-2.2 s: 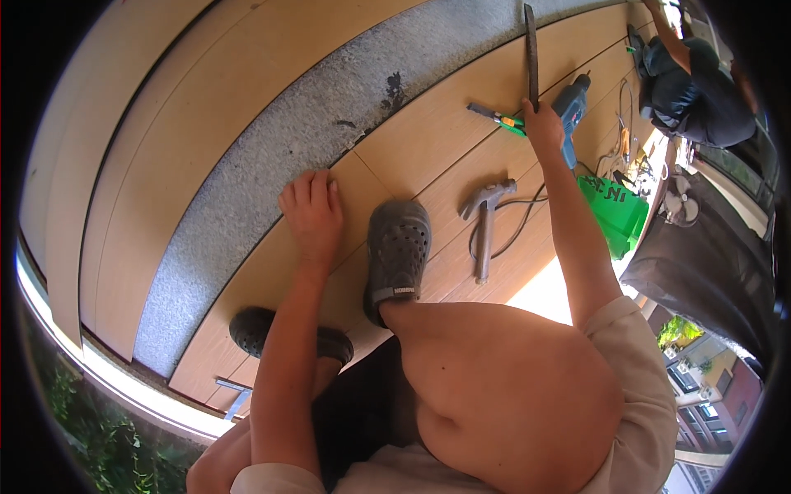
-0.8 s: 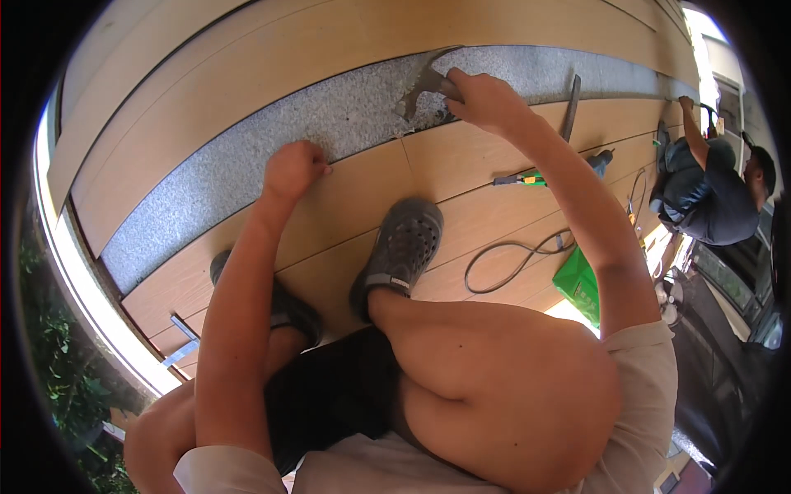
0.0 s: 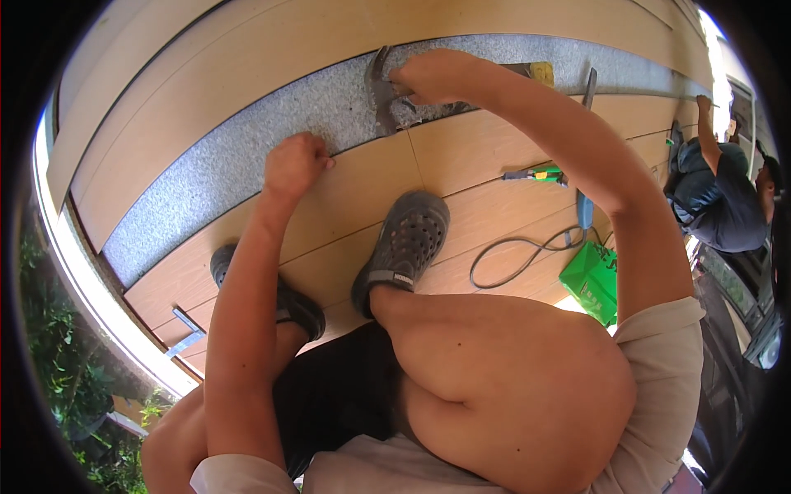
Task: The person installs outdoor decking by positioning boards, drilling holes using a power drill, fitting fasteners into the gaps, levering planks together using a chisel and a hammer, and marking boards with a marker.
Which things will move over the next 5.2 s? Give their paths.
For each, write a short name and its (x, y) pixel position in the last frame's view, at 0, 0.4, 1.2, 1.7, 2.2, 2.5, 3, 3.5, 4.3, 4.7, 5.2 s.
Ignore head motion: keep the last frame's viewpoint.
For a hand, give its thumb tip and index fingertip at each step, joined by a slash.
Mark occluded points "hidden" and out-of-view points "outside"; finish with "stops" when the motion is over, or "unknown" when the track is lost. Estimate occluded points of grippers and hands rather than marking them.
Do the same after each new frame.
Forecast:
claw hammer: (408, 86) (408, 77) (425, 64) (428, 66) (422, 63) (422, 74) (406, 62) (405, 70) (431, 99) (417, 107) (414, 109)
right hand: (413, 91)/(404, 76) (425, 81)/(417, 73) (440, 72)/(435, 61) (446, 75)/(437, 67) (444, 77)/(435, 68) (443, 78)/(431, 67) (427, 74)/(420, 58) (426, 79)/(416, 68) (431, 124)/(444, 111) (430, 127)/(441, 117) (430, 128)/(422, 108)

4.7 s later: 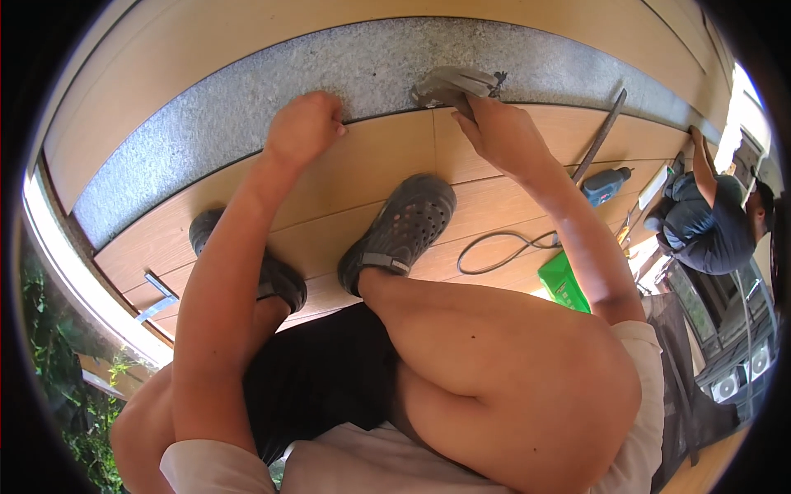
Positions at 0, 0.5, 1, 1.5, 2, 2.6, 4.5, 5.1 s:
claw hammer: (461, 94) (461, 98) (497, 85) (486, 92) (487, 108) (475, 58) (466, 65) (473, 101)
right hand: (461, 112)/(473, 103) (461, 114)/(458, 90) (491, 103)/(499, 93) (488, 108)/(489, 92) (487, 121)/(476, 103) (487, 72)/(495, 62) (466, 81)/(471, 67) (470, 103)/(469, 94)

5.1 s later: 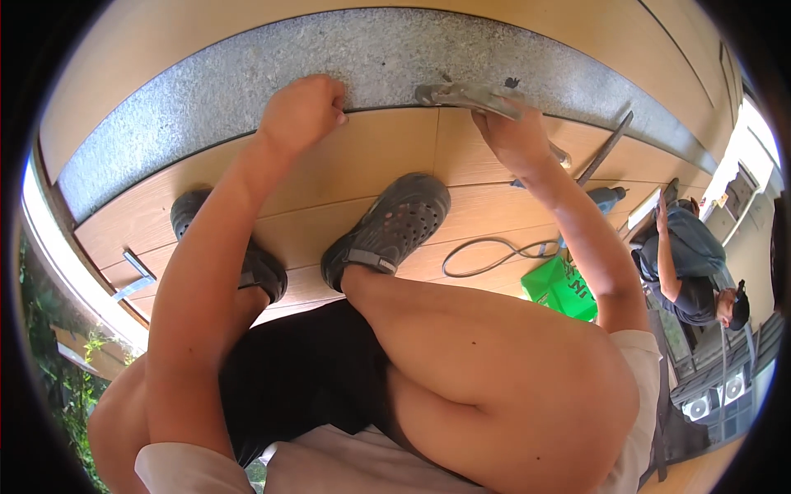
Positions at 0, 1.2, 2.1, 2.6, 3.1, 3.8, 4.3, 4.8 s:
claw hammer: (480, 104) (485, 99) (464, 63) (495, 56) (477, 55) (485, 56) (487, 225) (478, 236)
left hand: (336, 116)/(327, 108) (337, 115)/(326, 109) (336, 114)/(326, 107) (335, 124)/(324, 120) (329, 129)/(325, 125) (330, 129)/(329, 125) (337, 120)/(341, 115) (215, 117)/(227, 109)
right hand: (476, 106)/(477, 97) (480, 103)/(478, 93) (471, 69)/(472, 49) (499, 75)/(508, 64) (487, 82)/(487, 67) (482, 82)/(491, 75) (467, 219)/(467, 229) (462, 225)/(462, 234)

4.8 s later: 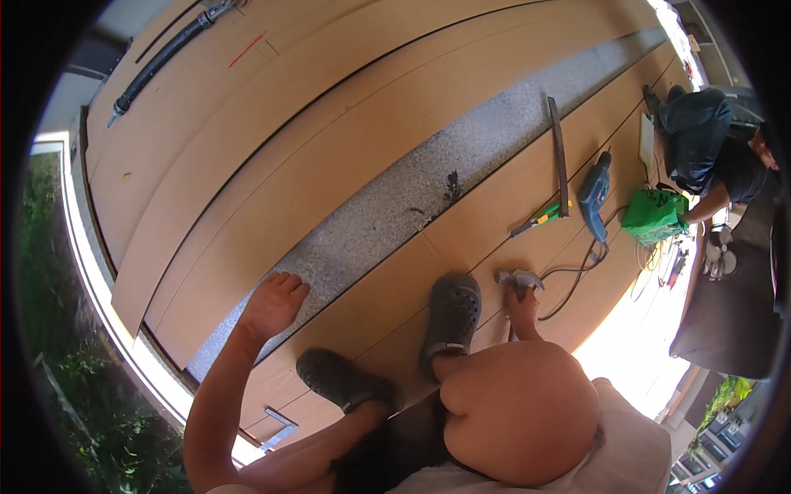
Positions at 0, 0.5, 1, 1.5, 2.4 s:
long flat metal chisel: (559, 154) (559, 154) (561, 151) (556, 138) (560, 119)
left hand: (297, 302)/(302, 296) (290, 388)/(289, 387) (267, 357)/(268, 351) (277, 381)/(276, 376) (285, 372)/(285, 366)
right hand: (508, 287)/(515, 294) (506, 288)/(517, 291) (539, 202)/(550, 201) (545, 168)/(558, 167) (534, 132)/(541, 140)

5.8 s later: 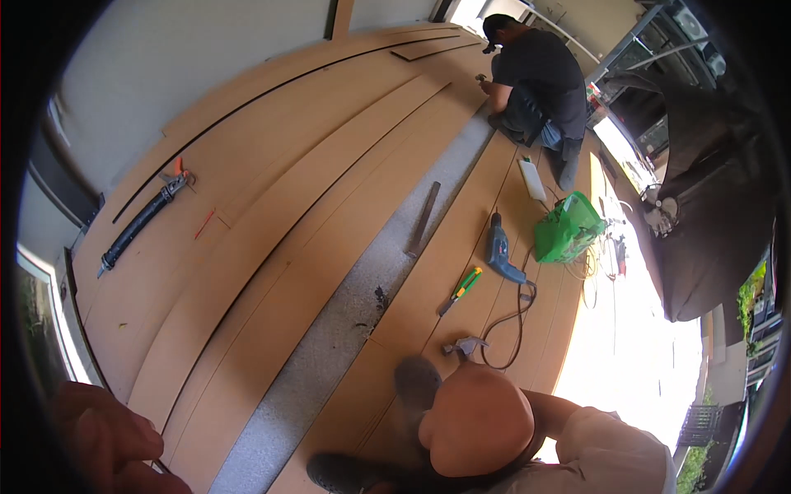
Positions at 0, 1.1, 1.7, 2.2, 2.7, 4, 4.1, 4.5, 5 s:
claw hammer: (465, 351) (483, 345) (696, 353) (753, 333) hidden (743, 344) (746, 322) (750, 293) (731, 246)
left hand: (155, 481)/(123, 430) (206, 465)/(204, 457) unknown
right hand: (462, 393)/(466, 392) (477, 360)/(488, 354) (662, 370)/(661, 375) (715, 349)/(706, 347) (728, 423)/(719, 420) (728, 359)/(717, 347) (730, 335)/(721, 322) (733, 307)/(727, 304) (714, 264)/(709, 262)

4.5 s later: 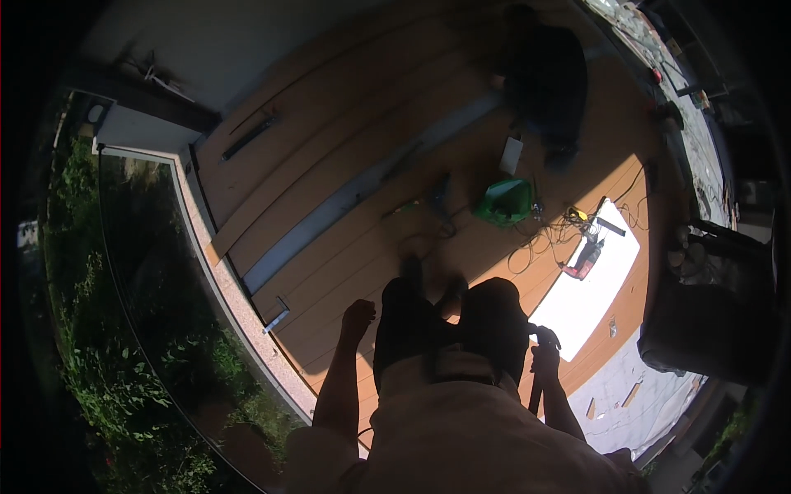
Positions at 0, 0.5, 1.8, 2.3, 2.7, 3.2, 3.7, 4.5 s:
claw hammer: (543, 352) (561, 308) (589, 274) (580, 249) hidden hidden hidden (584, 263)
blue marker: hidden hidden (401, 334) (401, 334) (401, 334) (404, 345) (421, 365) (443, 282)
left hand: (372, 302)/(374, 307) (380, 326)/(382, 325) (499, 268)/(496, 265) (472, 347)/(474, 353) (440, 361)/(440, 364) (405, 338)/(404, 347) (427, 367)/(425, 370) (466, 275)/(459, 282)
right hand: (537, 349)/(537, 340) (547, 300)/(549, 296) (573, 274)/(570, 269) (572, 262)/(567, 255) (562, 297)/(566, 286) (528, 303)/(531, 293) (535, 309)/(538, 303) (575, 271)/(574, 270)

